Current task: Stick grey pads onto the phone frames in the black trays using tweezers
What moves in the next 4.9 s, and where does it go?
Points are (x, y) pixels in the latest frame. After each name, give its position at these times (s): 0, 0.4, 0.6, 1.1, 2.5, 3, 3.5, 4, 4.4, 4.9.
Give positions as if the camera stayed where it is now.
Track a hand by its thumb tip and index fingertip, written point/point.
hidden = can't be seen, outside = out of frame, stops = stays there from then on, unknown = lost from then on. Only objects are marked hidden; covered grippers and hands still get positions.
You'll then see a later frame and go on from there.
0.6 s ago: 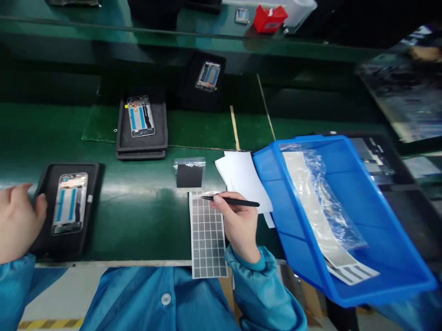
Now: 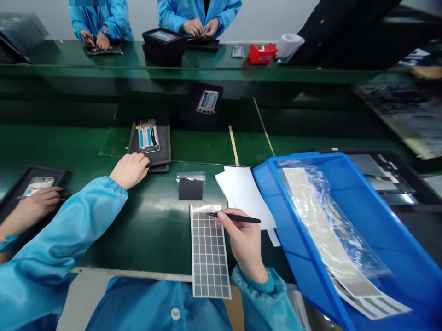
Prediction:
black tweezers: (234, 217) (229, 219) (226, 223) (229, 206) (227, 191) (226, 192) (227, 190) (159, 195) (149, 183) (149, 184)
black tray with phone frame: (150, 139) (148, 137) (144, 138) (146, 211) stops
black tray with phone frame: (155, 168) (154, 167) (149, 168) (153, 259) (150, 262) stops
left hand: (146, 168)/(146, 165) (142, 166)/(148, 158) (136, 166)/(143, 160) (141, 264)/(149, 251) (199, 180)/(199, 181) (199, 182)/(198, 184) (194, 182)/(193, 176) (125, 206)/(129, 198) (131, 208)/(132, 196) (132, 209)/(132, 195)
right hand: (219, 213)/(221, 212) (213, 217)/(216, 215) (211, 220)/(213, 217) (216, 203)/(218, 201) (214, 186)/(215, 183) (210, 188)/(212, 185) (209, 185)/(212, 184) (144, 198)/(149, 198) (136, 187)/(141, 188) (137, 188)/(141, 188)

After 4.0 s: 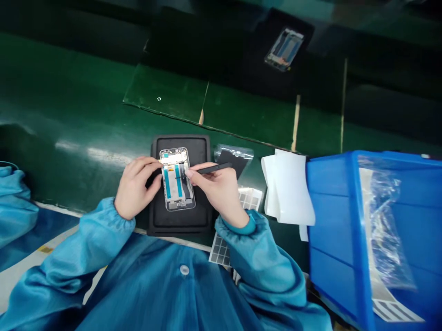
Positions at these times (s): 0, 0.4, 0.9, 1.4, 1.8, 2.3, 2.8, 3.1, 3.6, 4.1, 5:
black tweezers: (206, 170) (191, 152) (192, 153) (192, 154) (222, 157) (288, 216) (294, 210) (281, 203) stops
left hand: (159, 173)/(163, 165) (163, 176)/(165, 163) (163, 177)/(165, 162) (163, 177)/(166, 162) (163, 179)/(170, 164) (238, 195)/(238, 193) (241, 196)/(237, 196) (239, 198)/(243, 193) (237, 198)/(239, 194) stops
right hand: (187, 170)/(190, 171) (175, 154)/(178, 156) (175, 155)/(178, 156) (175, 155)/(178, 157) (200, 156)/(203, 155) (267, 206)/(270, 205) (272, 200)/(274, 197) (265, 196)/(266, 194) stops

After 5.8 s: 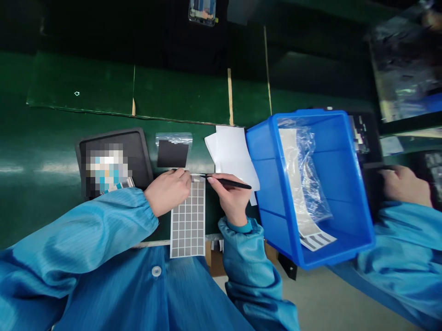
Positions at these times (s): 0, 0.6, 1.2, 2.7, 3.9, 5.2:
black tweezers: (226, 182) (215, 193) (157, 180) (127, 163) (173, 187) (167, 193)
black tray with phone frame: (116, 175) (116, 175) (116, 175) (116, 175) (121, 186) (119, 185)
left hand: (183, 184)/(186, 181) (175, 188)/(177, 192) (88, 181)/(93, 174) (97, 190)/(98, 175) (91, 190)/(88, 185) (97, 191)/(84, 171)
right hand: (209, 178)/(212, 176) (194, 192)/(198, 186) (136, 182)/(142, 180) (109, 168)/(116, 168) (154, 187)/(160, 184) (146, 189)/(148, 185)

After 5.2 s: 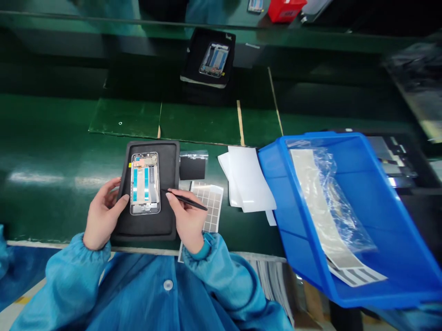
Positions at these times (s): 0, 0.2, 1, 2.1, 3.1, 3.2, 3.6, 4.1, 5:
black tweezers: (184, 200) (179, 199) (225, 175) (214, 168) (169, 170) (169, 171) (167, 172) (167, 172) (176, 171)
black tray with phone frame: (148, 188) (123, 187) (59, 185) hidden hidden hidden hidden hidden hidden
left hand: (130, 193)/(120, 178) (106, 192)/(98, 174) (188, 162)/(190, 152) (189, 162)/(189, 163) (154, 220)/(152, 213) (150, 211)/(149, 204) (145, 192)/(145, 184) (145, 192)/(146, 184) (146, 194)/(150, 180)
right hand: (167, 194)/(169, 192) (163, 195)/(165, 191) (208, 170)/(211, 167) (198, 165)/(200, 162) (154, 172)/(158, 175) (154, 173)/(159, 175) (153, 174)/(157, 175) (153, 173)/(157, 175) (162, 172)/(166, 172)

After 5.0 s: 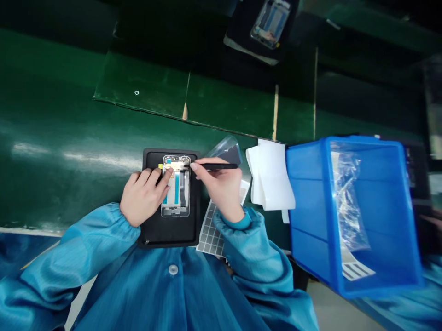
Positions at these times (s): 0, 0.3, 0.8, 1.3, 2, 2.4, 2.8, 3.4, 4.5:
black tweezers: (211, 165) (281, 198) (267, 200) (268, 202) (270, 203) (282, 222) (248, 210) (227, 204) (199, 175)
left hand: (167, 186)/(172, 170) (181, 186)/(182, 171) (228, 192)/(232, 184) (229, 194)/(237, 183) (230, 193)/(237, 183) (237, 202)/(238, 195) (204, 198)/(205, 202) (184, 194)/(185, 197) (162, 184)/(166, 180)
right hand: (195, 164)/(197, 164) (257, 187)/(261, 185) (251, 193)/(253, 191) (252, 195)/(255, 192) (253, 195)/(256, 194) (255, 212)/(264, 211) (221, 204)/(227, 200) (202, 199)/(207, 196) (182, 172)/(185, 172)

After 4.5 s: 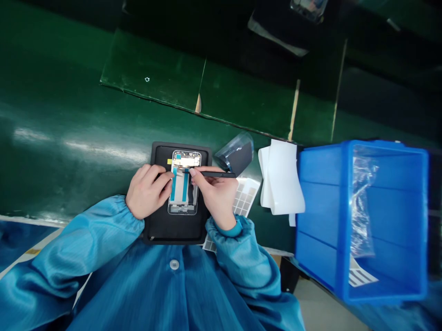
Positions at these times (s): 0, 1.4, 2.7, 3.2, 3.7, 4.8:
black tweezers: (210, 174) (208, 175) (264, 203) (284, 218) (292, 228) (232, 117)
black tray with phone frame: (178, 193) (178, 193) (79, 171) (60, 170) hidden hidden
stack of black trays: (290, 25) (290, 25) (290, 25) (290, 25) hidden (172, 56)
left hand: (169, 181)/(173, 176) (173, 183)/(178, 171) (76, 122)/(71, 99) (266, 98)/(266, 87) unknown
right hand: (192, 170)/(194, 170) (191, 171)/(193, 170) (245, 195)/(245, 192) (270, 211)/(263, 207) (283, 222)/(271, 216) (212, 119)/(215, 108)

